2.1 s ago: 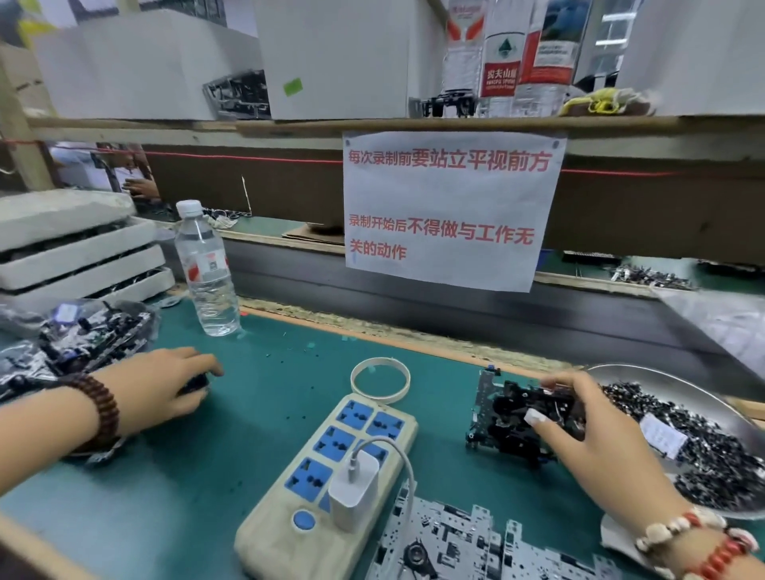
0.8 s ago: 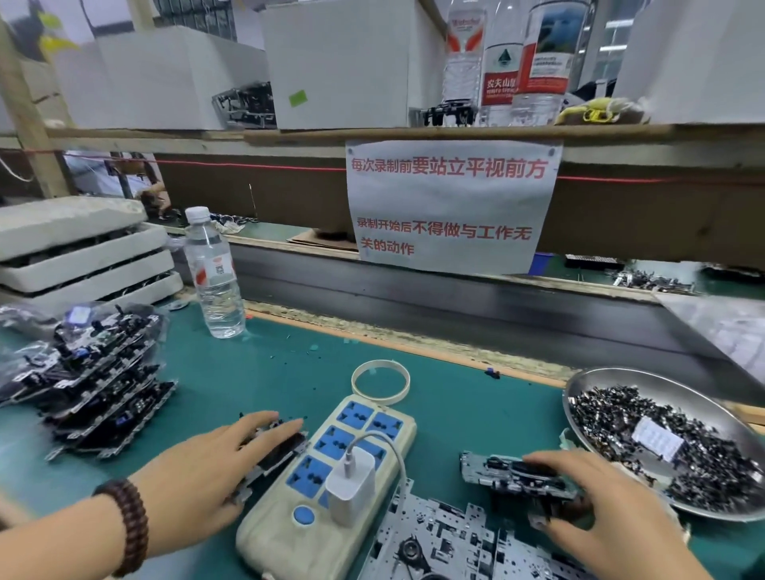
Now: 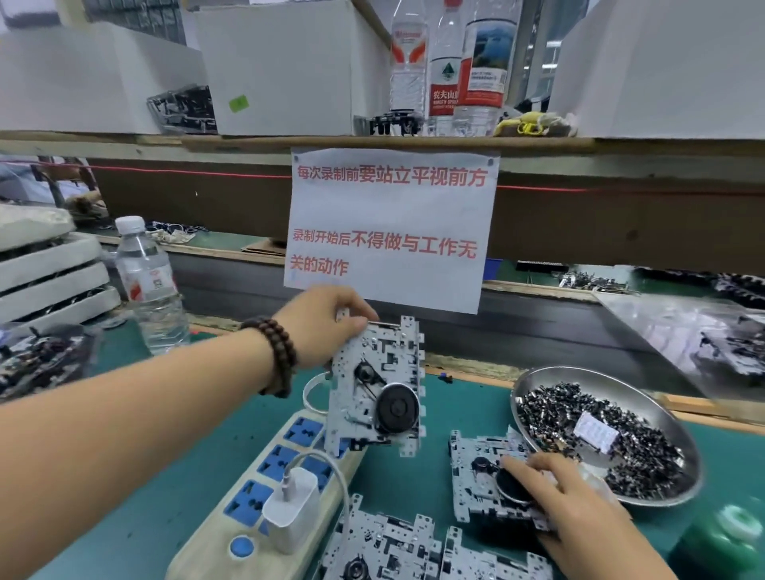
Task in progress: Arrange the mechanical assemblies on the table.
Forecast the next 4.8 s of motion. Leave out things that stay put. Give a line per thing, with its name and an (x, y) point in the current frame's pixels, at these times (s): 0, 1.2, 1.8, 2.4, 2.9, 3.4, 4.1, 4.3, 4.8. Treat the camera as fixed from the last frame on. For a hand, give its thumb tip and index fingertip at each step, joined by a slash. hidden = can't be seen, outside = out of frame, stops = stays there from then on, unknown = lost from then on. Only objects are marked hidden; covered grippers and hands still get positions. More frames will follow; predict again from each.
metal cassette mechanism with black flywheel: (496, 478) hidden hidden hidden hidden hidden (493, 507) stops
metal cassette mechanism with black flywheel: (377, 385) hidden (397, 455) stops
metal cassette mechanism with black flywheel: (0, 368) (0, 368) hidden hidden hidden (1, 362) (144, 275) (321, 376) (460, 408)

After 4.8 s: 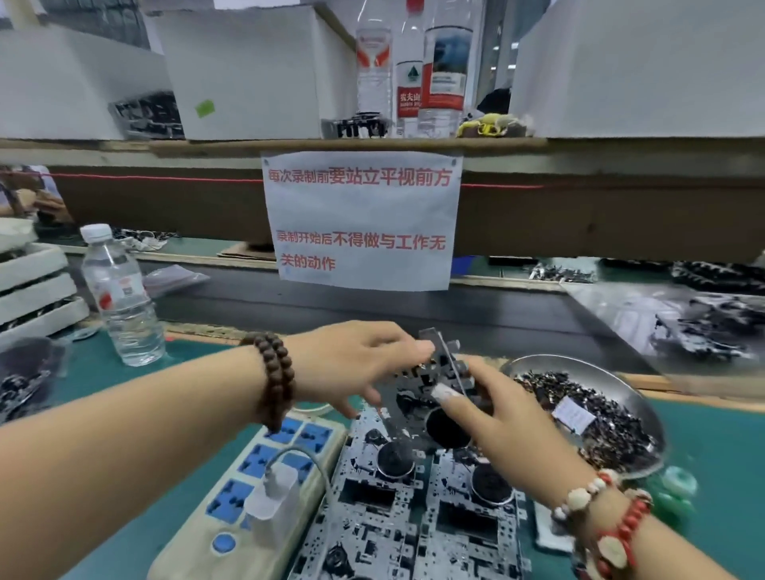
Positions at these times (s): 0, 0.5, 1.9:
metal cassette mechanism with black flywheel: (428, 395) (392, 429) hidden
left hand: (434, 339)/(428, 356) (374, 374)/(400, 355) outside
right hand: (428, 387)/(423, 367) (406, 397)/(414, 420) outside

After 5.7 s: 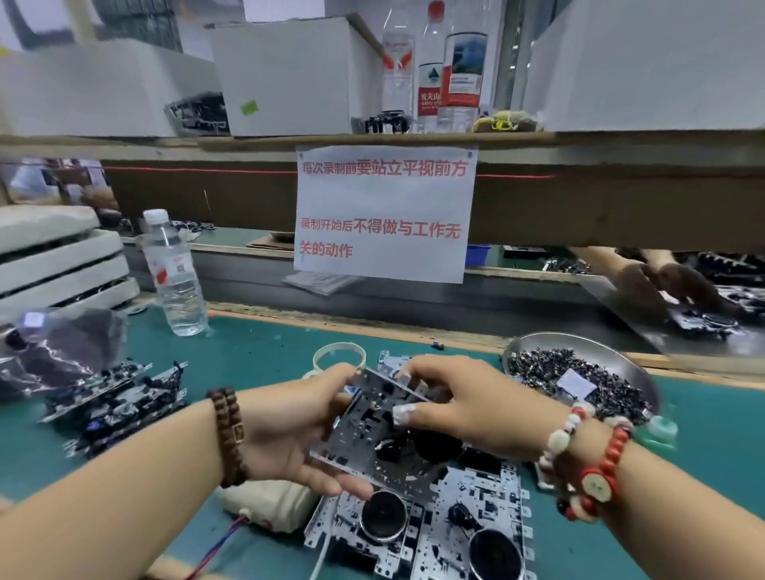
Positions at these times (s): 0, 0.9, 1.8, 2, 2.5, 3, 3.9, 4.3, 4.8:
metal cassette mechanism with black flywheel: (388, 437) (381, 487) (367, 473) stops
metal cassette mechanism with black flywheel: (98, 389) (98, 389) (90, 380) (89, 379) (102, 377) (95, 313) (502, 470) (501, 536) (490, 536)
left hand: (377, 373)/(386, 411) (338, 497)/(370, 433) (159, 378)/(165, 370) (88, 399)/(88, 385) (81, 393)/(89, 362) (102, 319)/(109, 286) (511, 521)/(479, 386) outside/(530, 471) outside/(523, 479)
right hand: (382, 411)/(386, 390) (387, 456)/(412, 451) (254, 399)/(252, 414) (158, 378)/(146, 388) (149, 367)/(140, 367) (101, 334)/(81, 272) (503, 449)/(490, 471) (498, 510)/(493, 527) (556, 512)/(565, 534)

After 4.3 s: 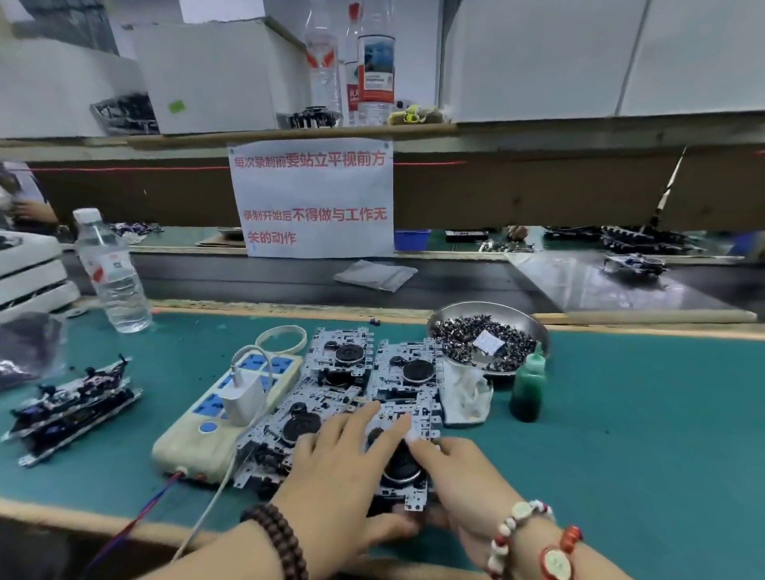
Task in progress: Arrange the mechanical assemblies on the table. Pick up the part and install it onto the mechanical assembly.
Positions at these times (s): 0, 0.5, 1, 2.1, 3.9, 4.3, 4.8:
metal cassette mechanism with black flywheel: (406, 367) (406, 367) (406, 370) (408, 373) (559, 499) (556, 495) (545, 473)
metal cassette mechanism with black flywheel: (394, 452) (386, 456) (391, 457) (397, 462) (358, 465) stops
left hand: (421, 509)/(417, 400) (409, 500)/(417, 410) (411, 554)/(400, 446) (389, 559)/(397, 430) (551, 477)/(518, 406) (529, 438)/(507, 383) (529, 463)/(534, 427)
right hand: (397, 437)/(398, 454) (446, 434)/(448, 447) (421, 353)/(441, 372) (418, 352)/(428, 354) (571, 460)/(583, 459) (565, 374)/(561, 374) (501, 357)/(498, 358)

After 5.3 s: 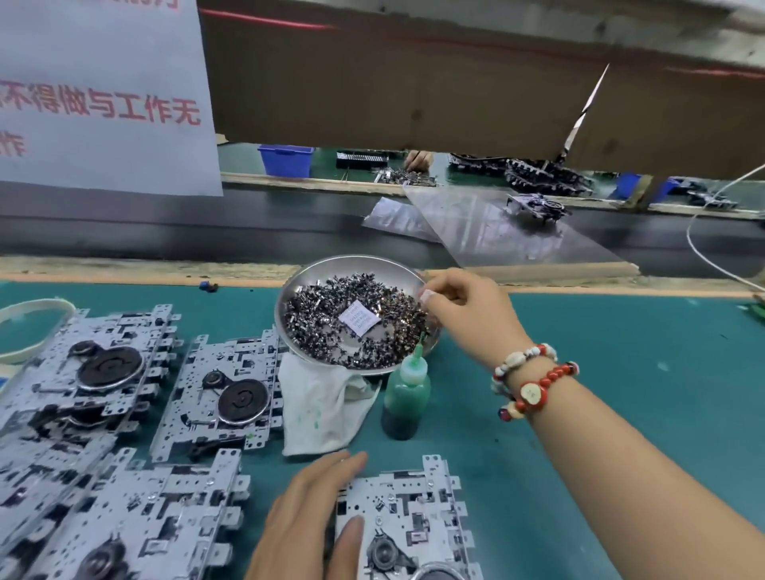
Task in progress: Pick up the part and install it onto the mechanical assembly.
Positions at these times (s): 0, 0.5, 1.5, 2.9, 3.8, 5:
metal cassette mechanism with black flywheel: (404, 532) outside (432, 574) outside outside outside
small black and metal part: (422, 294) (442, 454) (438, 486) (431, 496) stops
left hand: (364, 496)/(372, 443) (361, 495)/(369, 431) (449, 500)/(453, 493) (423, 470)/(425, 473) (424, 472)/(428, 481) (417, 464)/(425, 493)
right hand: (421, 292)/(416, 299) (449, 443)/(443, 444) (450, 507)/(442, 479) (434, 491)/(434, 501) (432, 484)/(438, 513) (429, 478)/(441, 498)

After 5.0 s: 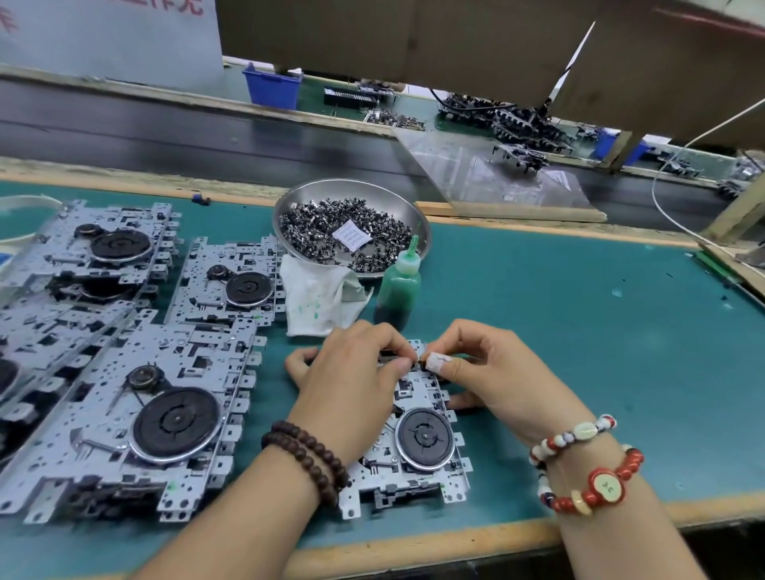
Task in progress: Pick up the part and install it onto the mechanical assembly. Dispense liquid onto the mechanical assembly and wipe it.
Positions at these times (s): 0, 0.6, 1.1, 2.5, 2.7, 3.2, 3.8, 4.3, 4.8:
metal cassette mechanism with black flywheel: (409, 433) (410, 432) (409, 432) (417, 431) (414, 431) (407, 415) (400, 415) (408, 419) (408, 417)
green squeeze bottle with nozzle: (398, 293) (398, 293) (398, 293) (398, 293) (398, 293) (496, 332) (532, 327) (537, 342) (532, 341)
left hand: (408, 340)/(415, 358) (412, 338)/(412, 358) (415, 340)/(413, 360) (424, 360)/(444, 357) (405, 358)/(450, 355) (390, 333)/(406, 328) (359, 327)/(354, 307) (347, 325)/(355, 308) (349, 325)/(354, 308)
right hand: (417, 354)/(428, 362) (416, 353)/(422, 362) (423, 361)/(414, 360) (444, 340)/(443, 318) (396, 300)/(413, 245) (506, 292)/(488, 266) (536, 324)/(516, 317) (537, 328)/(528, 338) (532, 324)/(527, 340)

